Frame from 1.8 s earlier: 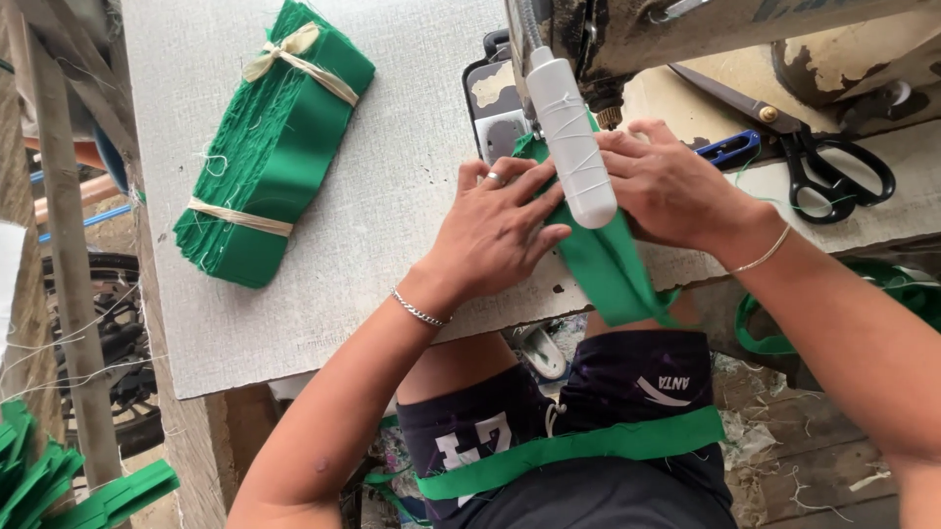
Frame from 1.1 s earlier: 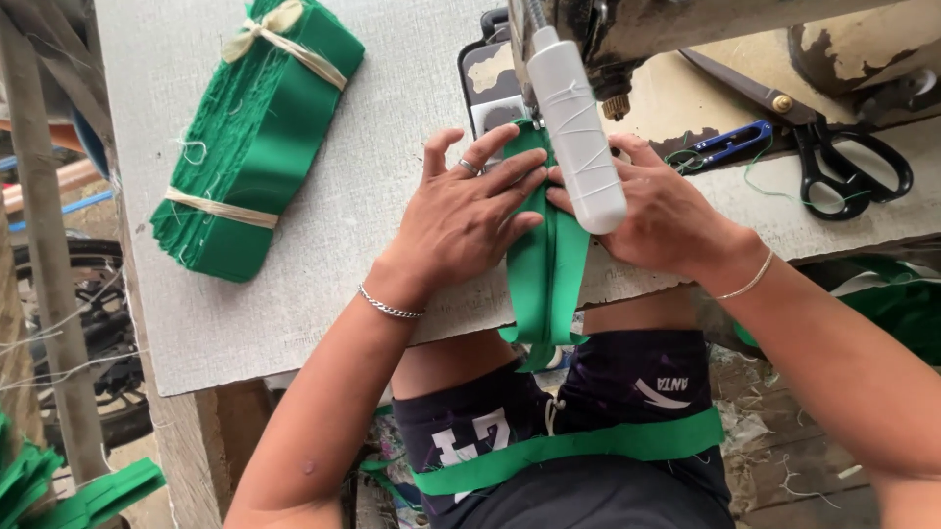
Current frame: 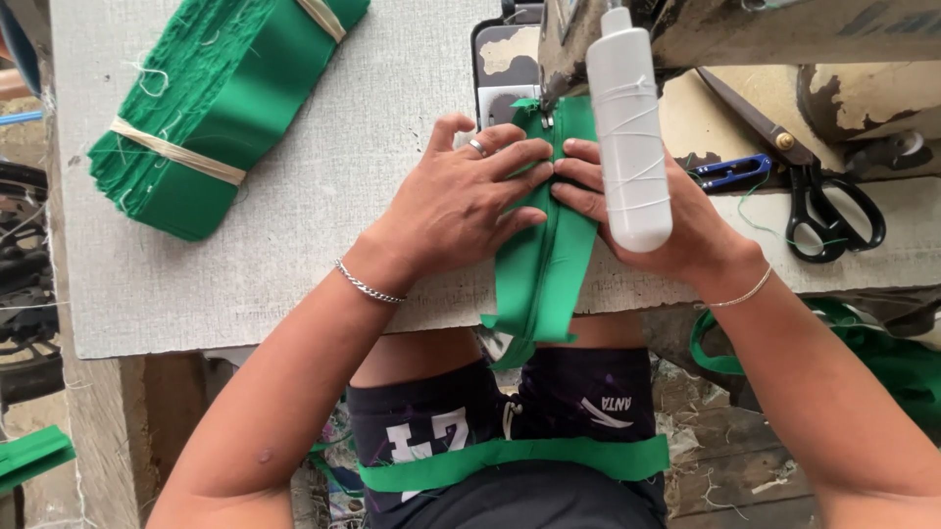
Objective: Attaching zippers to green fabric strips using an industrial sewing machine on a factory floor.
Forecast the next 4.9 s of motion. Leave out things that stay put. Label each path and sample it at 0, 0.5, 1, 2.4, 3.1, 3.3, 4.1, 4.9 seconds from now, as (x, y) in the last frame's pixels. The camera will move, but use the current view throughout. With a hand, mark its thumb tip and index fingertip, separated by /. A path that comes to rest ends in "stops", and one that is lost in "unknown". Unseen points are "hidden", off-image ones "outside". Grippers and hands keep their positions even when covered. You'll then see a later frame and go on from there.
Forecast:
blue thread snips: (726, 173) (726, 173) (726, 173) (599, 363) (585, 355) (585, 357) (601, 362) (681, 351)
left hand: (550, 217)/(549, 170) (543, 227)/(545, 201) (521, 351)/(537, 321) (542, 335)/(546, 334) (538, 336)/(545, 332) (538, 335)/(547, 330) (534, 334)/(544, 329) (537, 335)/(529, 335)
right hand: (602, 205)/(551, 189) (557, 324)/(533, 306) (552, 336)/(536, 321) (585, 375)/(591, 344) (572, 358)/(581, 339) (570, 359)/(580, 340) (583, 353)/(593, 332) (648, 344)/(658, 335)

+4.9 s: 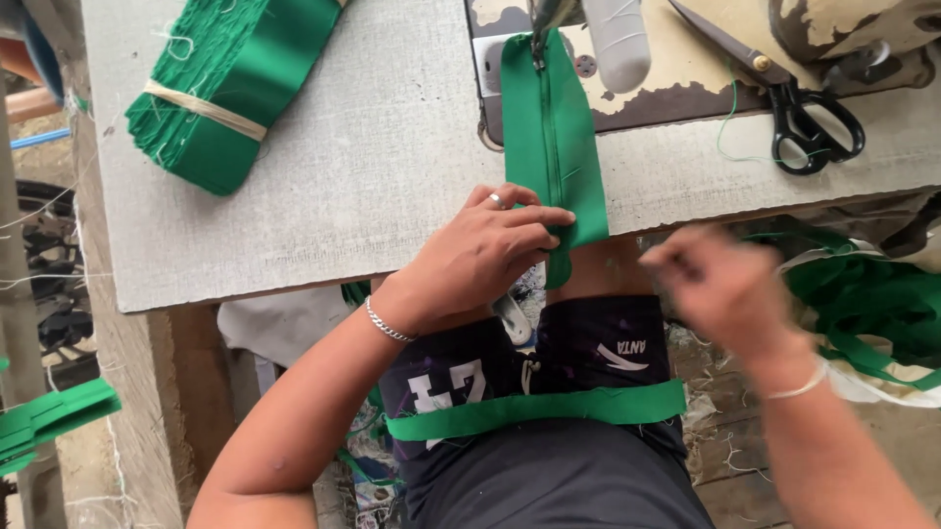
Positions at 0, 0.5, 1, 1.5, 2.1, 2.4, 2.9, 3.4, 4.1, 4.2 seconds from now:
green fabric strip with zipper: (554, 151) (552, 144) (553, 153) (564, 160) (570, 166) (555, 134) (538, 95) (532, 70) stops
blue thread snips: (682, 266) (729, 119) stops
left hand: (546, 253)/(539, 255) (547, 247)/(542, 247) (552, 233)/(555, 240) (544, 219)/(559, 168) (557, 218)/(569, 175) (551, 201)/(564, 164) (537, 174)/(550, 141) (530, 169)/(551, 151) (530, 179)/(545, 162) (529, 180)/(540, 158)
right hand: (651, 264)/(660, 256) (578, 222)/(548, 199) (569, 234)/(550, 220) (573, 250)/(559, 228) (587, 240)/(570, 223) (579, 222)/(566, 205) (575, 167)/(581, 180) (568, 197)/(557, 176) stops

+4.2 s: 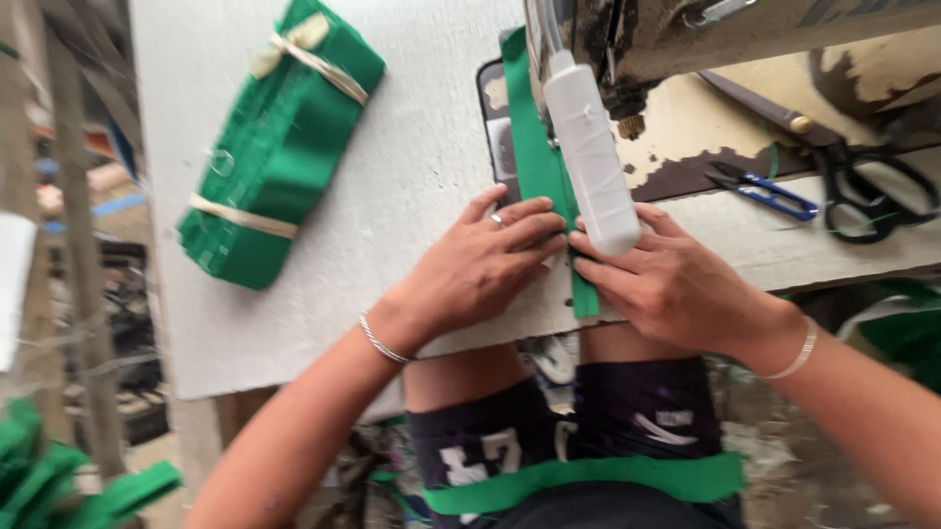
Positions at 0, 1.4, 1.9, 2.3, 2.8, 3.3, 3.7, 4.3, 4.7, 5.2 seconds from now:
green fabric strip with zipper: (541, 159) (520, 62) (520, 66) (517, 57) (482, 95) (475, 108) (463, 123) (464, 117) stops
left hand: (547, 264)/(559, 242) (528, 167)/(545, 141) (530, 169)/(546, 132) (523, 165)/(535, 139) (557, 221)/(551, 157) (537, 224)/(537, 169) (538, 195)/(546, 162) (536, 194)/(546, 165) (537, 199)/(545, 173) (541, 202)/(545, 176)
right hand: (595, 277)/(575, 262) (580, 203)/(563, 172) unknown

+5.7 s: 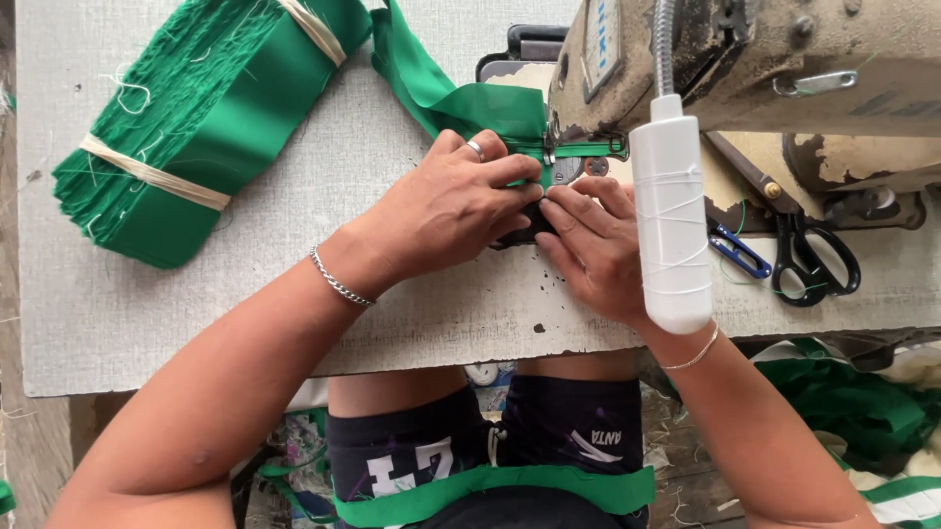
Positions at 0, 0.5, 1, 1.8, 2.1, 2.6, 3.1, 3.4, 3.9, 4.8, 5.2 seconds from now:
green fabric strip with zipper: (463, 109) (457, 100) (444, 65) (270, 312) (271, 310) (357, 274) (365, 277) (439, 233) (418, 220) (480, 379) (596, 459)
blue thread snips: (735, 250) (735, 250) (645, 265) (477, 293) (416, 276) (678, 218) (731, 268) stops
left hand: (532, 220)/(529, 199) (525, 215)/(521, 193) (531, 191)/(537, 137) (390, 317)/(377, 265) (390, 314)/(379, 263) (475, 330)/(475, 330) (490, 296)/(498, 286) (497, 334)/(529, 314) (456, 304)/(409, 297) (555, 335)/(566, 296) (607, 424)/(608, 412)
right hand: (535, 234)/(536, 204) (531, 233)/(539, 199) (672, 239)/(720, 217) (481, 294)/(484, 262) (446, 264)/(436, 254) (658, 222)/(684, 191) (513, 305)/(516, 295) (506, 387)/(521, 379) (522, 335)/(510, 306) (567, 322)/(553, 296) (657, 470)/(622, 379)

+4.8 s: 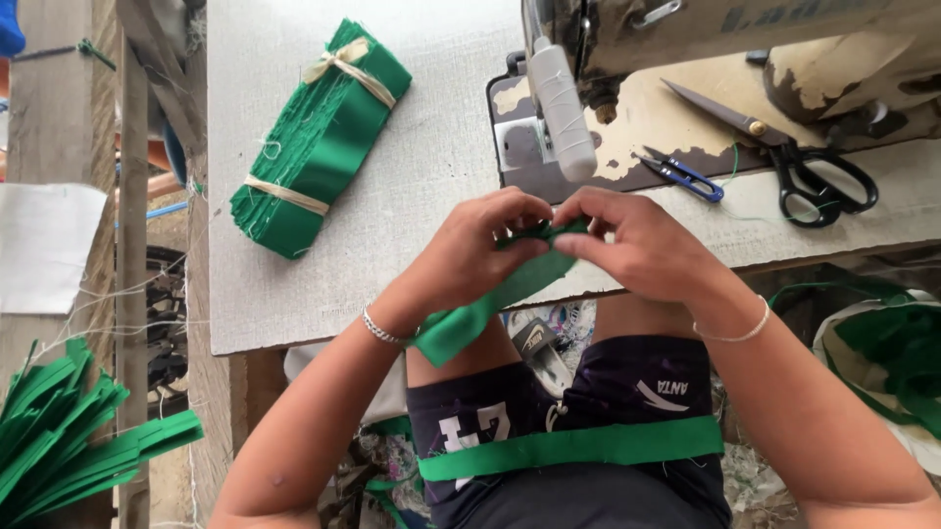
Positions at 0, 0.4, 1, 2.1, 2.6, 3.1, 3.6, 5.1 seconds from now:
green fabric strip with zipper: (500, 294) (560, 297) (562, 321) (532, 335) (518, 347) (561, 304) (559, 333) (555, 298)
left hand: (550, 250)/(551, 217) (564, 271)/(562, 261) (577, 285)/(580, 263) (557, 274)/(566, 264) (539, 286)/(550, 278) (549, 294)/(559, 292) (537, 323)/(556, 308) (552, 274)/(535, 232)
right hand: (562, 243)/(550, 228) (600, 293)/(570, 239) (598, 266)/(581, 262) (577, 262)/(567, 264) (561, 276)/(548, 273) (573, 271)/(559, 264) (560, 300)/(565, 291) (574, 257)/(565, 261)

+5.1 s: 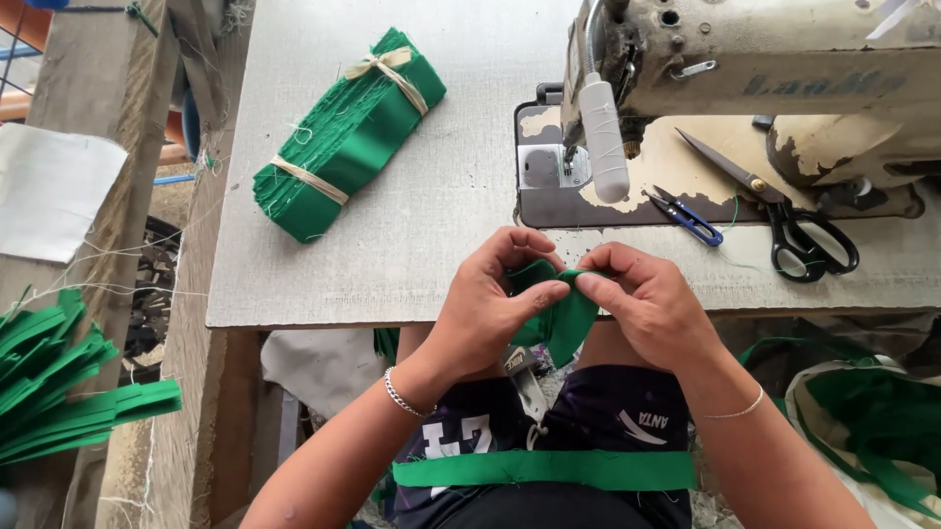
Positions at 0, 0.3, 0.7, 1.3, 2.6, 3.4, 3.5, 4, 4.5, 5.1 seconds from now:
green fabric strip with zipper: (563, 313) (549, 312) (552, 317) (560, 318) (544, 326) (453, 298) (440, 265) (540, 260) (522, 294) (539, 316)
left hand: (566, 288)/(554, 248) (561, 289)/(550, 257) (565, 300)/(565, 270) (568, 295)/(572, 284) (553, 290)/(541, 255) (512, 257)/(539, 234) (509, 214)/(517, 219) (488, 242)/(505, 182) (497, 402)/(482, 362) (560, 254)/(550, 233)
right hand: (584, 277)/(574, 280) (567, 290)/(561, 282) (577, 289)/(571, 283) (577, 292)/(571, 287) (567, 275)/(564, 284) (515, 278)/(522, 277) (505, 252)/(510, 259) (598, 279)/(595, 278) (572, 239)/(570, 239) (560, 247)/(578, 250)

